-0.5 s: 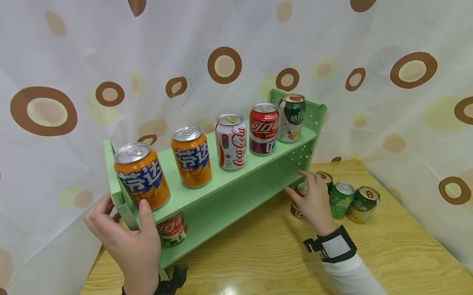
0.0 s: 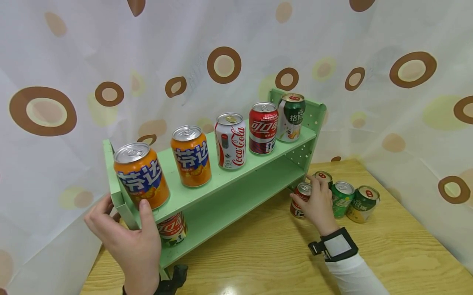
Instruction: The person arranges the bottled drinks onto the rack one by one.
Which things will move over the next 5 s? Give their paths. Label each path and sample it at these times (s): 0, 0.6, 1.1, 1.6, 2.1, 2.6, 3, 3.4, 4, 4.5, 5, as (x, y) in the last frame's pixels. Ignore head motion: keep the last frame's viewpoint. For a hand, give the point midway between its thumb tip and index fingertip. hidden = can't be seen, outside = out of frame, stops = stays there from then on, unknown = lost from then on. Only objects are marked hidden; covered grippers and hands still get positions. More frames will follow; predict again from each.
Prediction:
red and purple Coca-Cola can: (301, 201) (302, 200) (302, 200) (303, 200) (305, 197) (309, 191) (306, 185) (298, 181) (277, 181) (266, 183) (260, 183)
right hand: (303, 184) (306, 188) (307, 192) (306, 193) (308, 190) (310, 181) (307, 177) (298, 172) (278, 174) (268, 176) (263, 175)

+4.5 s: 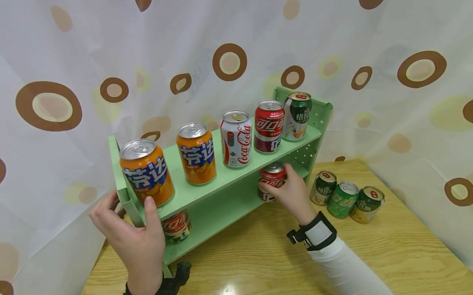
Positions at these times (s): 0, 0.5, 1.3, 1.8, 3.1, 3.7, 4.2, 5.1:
red and purple Coca-Cola can: (271, 182) (266, 182) (260, 180) (257, 179) (255, 179) stops
right hand: (272, 175) (267, 174) (262, 171) (259, 168) (262, 172) stops

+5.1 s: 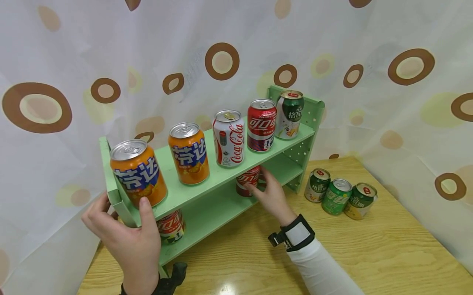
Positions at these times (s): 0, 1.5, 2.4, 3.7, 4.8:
red and purple Coca-Cola can: (248, 180) (235, 187) (223, 193) (204, 204) (203, 205)
right hand: (256, 173) (244, 179) (232, 185) (214, 195) (233, 192)

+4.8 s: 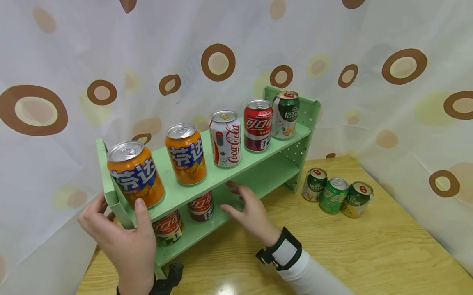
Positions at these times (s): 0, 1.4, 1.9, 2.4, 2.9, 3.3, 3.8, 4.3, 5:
dark green and gold kvass can: (356, 200) (356, 200) (356, 200) (357, 197) (358, 198) (358, 198) (359, 199) (364, 185) (359, 172)
right hand: (231, 193) (336, 173) (361, 176) (362, 187) (361, 193) (359, 195) (361, 194) (366, 182) (360, 168)

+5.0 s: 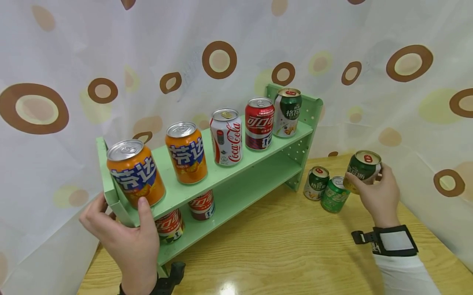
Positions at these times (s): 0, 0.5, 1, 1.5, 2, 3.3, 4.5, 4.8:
dark green and gold kvass can: (362, 172) (335, 167) (311, 166) (294, 166) (282, 168) (270, 168) stops
right hand: (362, 167) (334, 164) (310, 162) (294, 162) (283, 164) (273, 163) stops

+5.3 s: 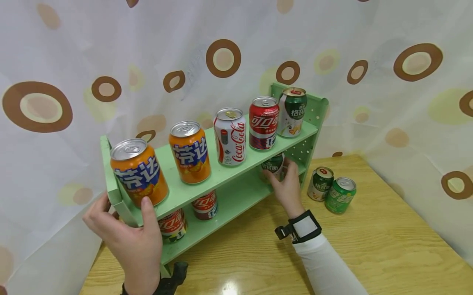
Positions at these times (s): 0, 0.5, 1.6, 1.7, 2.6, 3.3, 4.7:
dark green and gold kvass can: (272, 168) (271, 168) (269, 169) (269, 169) (267, 169) (265, 170) (246, 179)
right hand: (278, 164) (278, 163) (276, 167) (276, 167) (277, 165) (274, 165) (254, 174)

